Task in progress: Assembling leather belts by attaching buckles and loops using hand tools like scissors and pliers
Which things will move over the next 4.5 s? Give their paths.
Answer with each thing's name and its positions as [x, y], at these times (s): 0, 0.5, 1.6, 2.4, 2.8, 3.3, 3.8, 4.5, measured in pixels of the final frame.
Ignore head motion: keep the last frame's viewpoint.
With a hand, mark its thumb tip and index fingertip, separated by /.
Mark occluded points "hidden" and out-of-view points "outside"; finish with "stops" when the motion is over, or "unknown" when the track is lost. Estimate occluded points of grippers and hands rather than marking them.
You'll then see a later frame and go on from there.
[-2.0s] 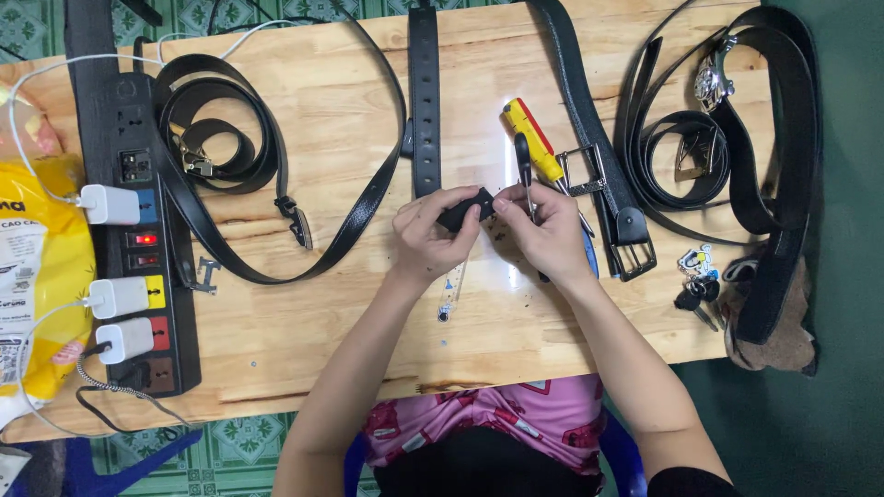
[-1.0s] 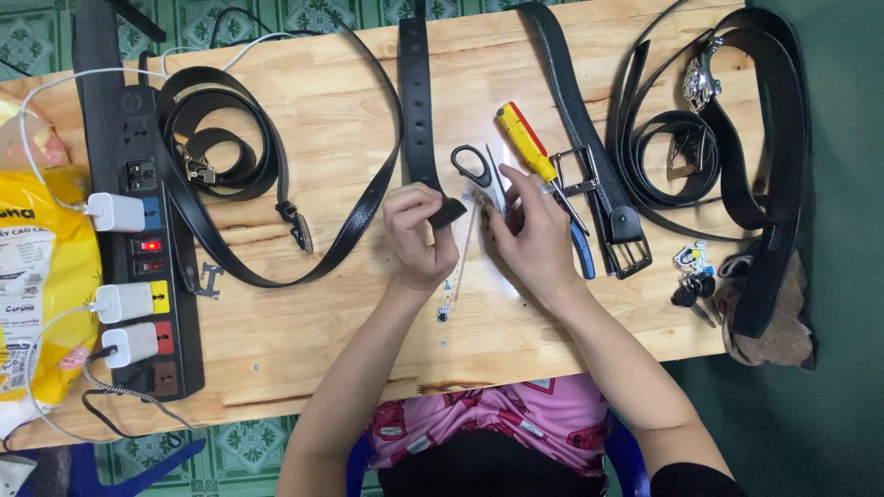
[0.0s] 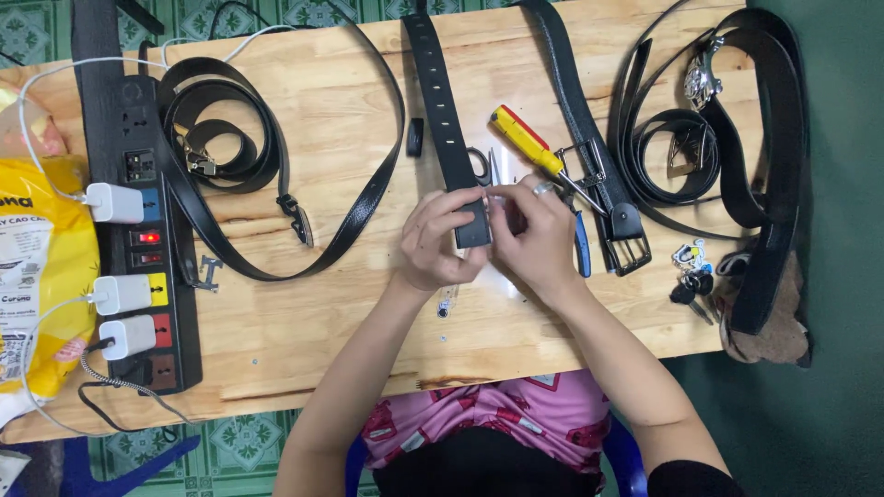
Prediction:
black leather belt strap with punched holes: [447, 135] [455, 131] [480, 125] [480, 121] [492, 117] [491, 114] [487, 114] [479, 113]
left hand: [488, 229]/[477, 219] [502, 231]/[478, 213] [475, 215]/[481, 217] [491, 219]/[484, 212] [488, 206]/[487, 210] [485, 208]/[482, 211] [479, 197]/[481, 203] [467, 206]/[468, 212]
right hand: [490, 200]/[486, 193] [486, 218]/[474, 218] [499, 203]/[492, 207] [509, 204]/[496, 203] [510, 193]/[501, 191] [506, 194]/[499, 191] [499, 196]/[493, 187] [495, 201]/[488, 198]

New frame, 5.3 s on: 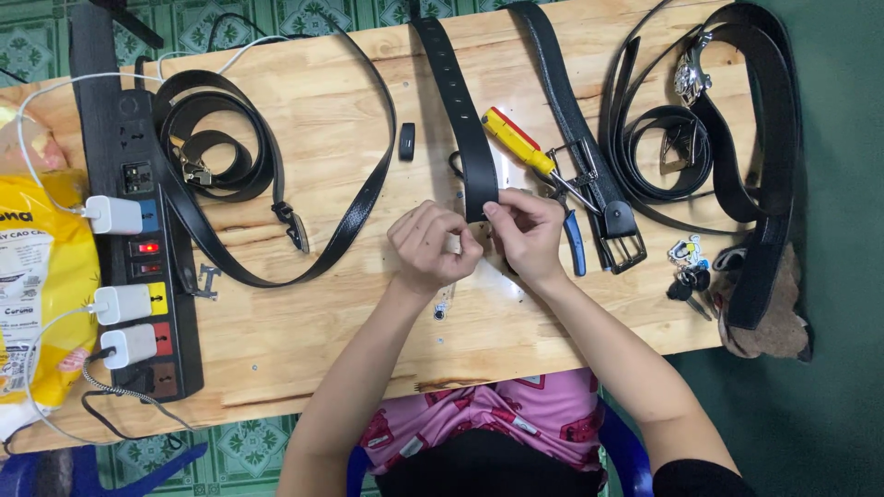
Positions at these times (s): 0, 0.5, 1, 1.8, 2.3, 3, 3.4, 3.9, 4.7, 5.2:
black leather belt strap with punched holes: [466, 121] [459, 126] [421, 132] [394, 126] [401, 135] [400, 141] [401, 131] [398, 121] [388, 120] [390, 117]
black-handled scissors: [456, 164] [456, 164] [456, 164] [493, 201] [500, 179] [494, 172] [548, 173] [512, 193] [499, 200] [501, 201]
left hand: [467, 224]/[462, 235] [450, 190]/[458, 175] [434, 208]/[449, 201] [405, 177]/[398, 171] [433, 197]/[435, 195] [463, 219]/[464, 217] [449, 231]/[454, 189] [444, 186]/[452, 176] [425, 179]/[432, 149] [453, 192]/[444, 157]
right hand: [491, 203]/[485, 205] [490, 203]/[484, 210] [503, 236]/[514, 264] [517, 258]/[517, 258] [520, 221]/[526, 217] [471, 205]/[474, 178] [519, 172]/[539, 172] [524, 217]/[540, 199] [513, 227]/[533, 208] [516, 227]/[534, 208]

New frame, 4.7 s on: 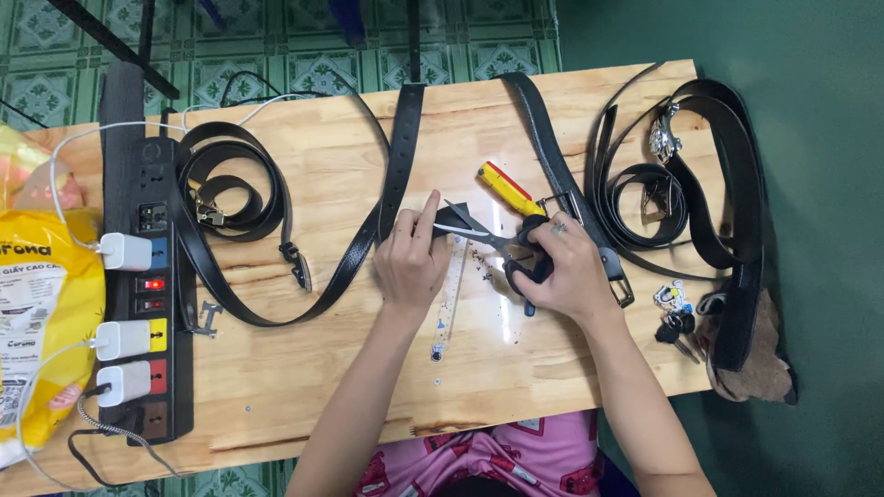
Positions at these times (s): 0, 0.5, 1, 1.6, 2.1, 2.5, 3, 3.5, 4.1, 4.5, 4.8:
black leather belt strap with punched holes: [398, 168] [401, 166] [403, 165] [407, 173] [414, 167] [408, 166] [417, 165] [415, 166] stops
black-handled scissors: [497, 242] [500, 243] [527, 226] [507, 240] [494, 259] [485, 268] stops
left hand: [430, 222]/[437, 194] [456, 233]/[448, 201] [460, 237]/[455, 212] [444, 238]/[453, 236] [446, 233]/[462, 241] [440, 236]/[456, 243] [448, 235]/[463, 243] [450, 238]/[464, 243] [442, 236]/[461, 244] [440, 236]/[460, 237] [441, 236]/[462, 236]
right hand: [510, 267]/[529, 249] [514, 267]/[531, 250] [531, 256]/[543, 243] [514, 264]/[531, 261] [510, 279]/[522, 262] [504, 287]/[517, 265] stops

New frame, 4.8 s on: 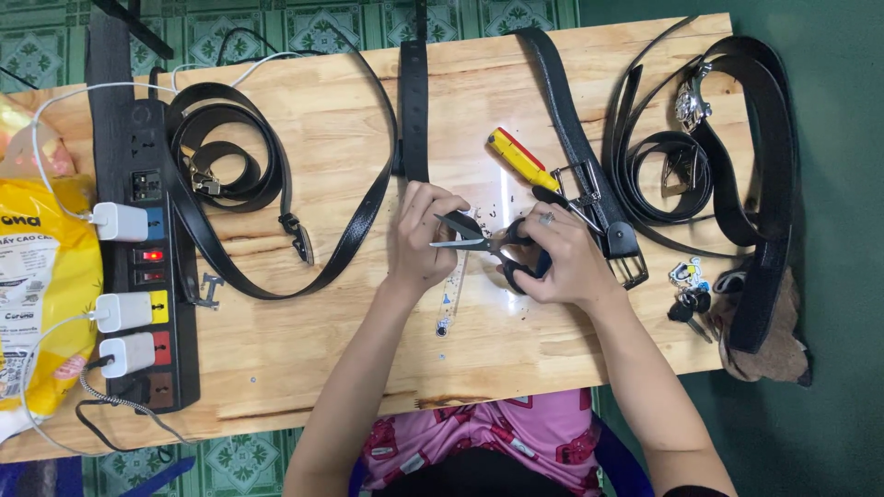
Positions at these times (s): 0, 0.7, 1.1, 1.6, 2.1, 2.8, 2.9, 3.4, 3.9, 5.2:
black leather belt strap with punched holes: [414, 131] [414, 132] [409, 134] [389, 135] [386, 136] [386, 136] [386, 136] [387, 136] [388, 136] [394, 136]
black-handled scissors: [489, 244] [527, 222] [506, 229] [505, 219] [500, 214] [500, 214] [500, 215] [502, 215] [499, 220] [526, 203]
left hand: [447, 210]/[470, 210] [440, 202]/[445, 190] [438, 200]/[443, 203] [438, 199]/[448, 206] [428, 199]/[442, 201] [430, 202]/[448, 201] [431, 202]/[447, 201] [433, 204]/[448, 202] [431, 198]/[425, 232] [440, 197]/[443, 206]
right hand: [508, 266]/[521, 242] [510, 252]/[530, 240] [512, 254]/[533, 237] [521, 242]/[541, 224] [520, 242]/[539, 226] [518, 244]/[538, 227] [518, 246]/[538, 228] [517, 249]/[538, 227] [514, 251]/[535, 234] [535, 237]/[547, 228]

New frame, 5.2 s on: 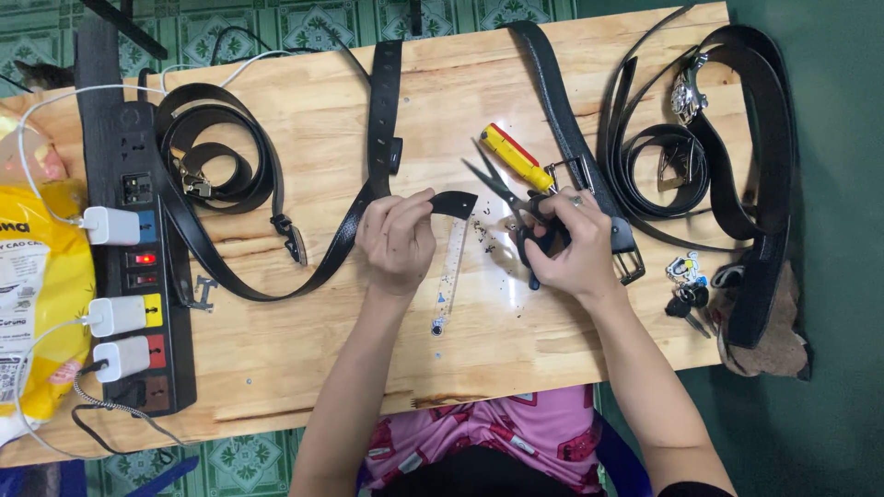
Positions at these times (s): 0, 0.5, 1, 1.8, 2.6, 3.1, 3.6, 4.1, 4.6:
black leather belt strap with punched holes: [380, 135] [392, 139] [402, 167] [515, 386] [446, 330] [548, 213] [501, 170] [453, 147] [470, 148]
black-handled scissors: [514, 202] [515, 197] [516, 199] [503, 219] [488, 216] stops
left hand: [429, 196]/[432, 205] [420, 210]/[424, 227] [434, 239]/[419, 256] outside outside [412, 345]/[417, 327] [456, 279]/[454, 251] [457, 240]/[450, 207] [471, 266]/[468, 208]
right hand: [527, 234]/[539, 225] [521, 222]/[535, 215] [513, 227]/[546, 229] [506, 246]/[516, 252] [464, 312]/[440, 299] [523, 163]/[520, 139] [517, 155]/[486, 98] [454, 226]/[453, 179] [470, 220]/[466, 186]

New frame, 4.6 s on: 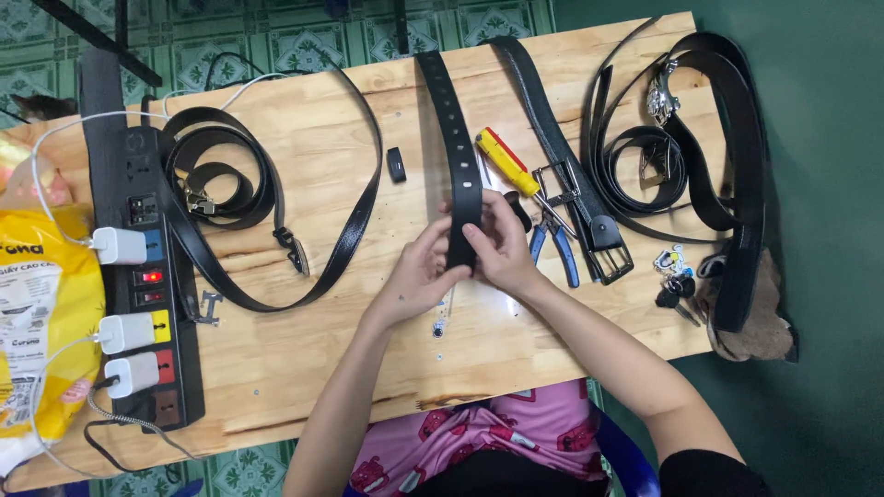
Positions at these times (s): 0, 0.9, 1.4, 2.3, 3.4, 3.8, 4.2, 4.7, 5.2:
black leather belt strap with punched holes: [461, 159] [433, 183] [441, 197] [418, 203] [425, 195] [435, 171] [436, 159] stops
blue-handled cutting pliers: [551, 235] [551, 235] [551, 235] [535, 251] [550, 233] [490, 193] [474, 188] [468, 176] [467, 187]
left hand: [468, 270]/[463, 215] [456, 253]/[445, 235] [454, 258]/[427, 207] [403, 226]/[445, 208] [423, 233]/[436, 224] [423, 206]/[437, 196] [426, 185]/[441, 176] stops
right hand: [465, 225]/[460, 194] [499, 224]/[498, 227] [541, 285]/[566, 272] [533, 281]/[549, 275] [591, 277]/[550, 215] [487, 202]/[481, 154] [462, 211]/[469, 161] [463, 196]/[474, 155] [459, 204]/[467, 165]

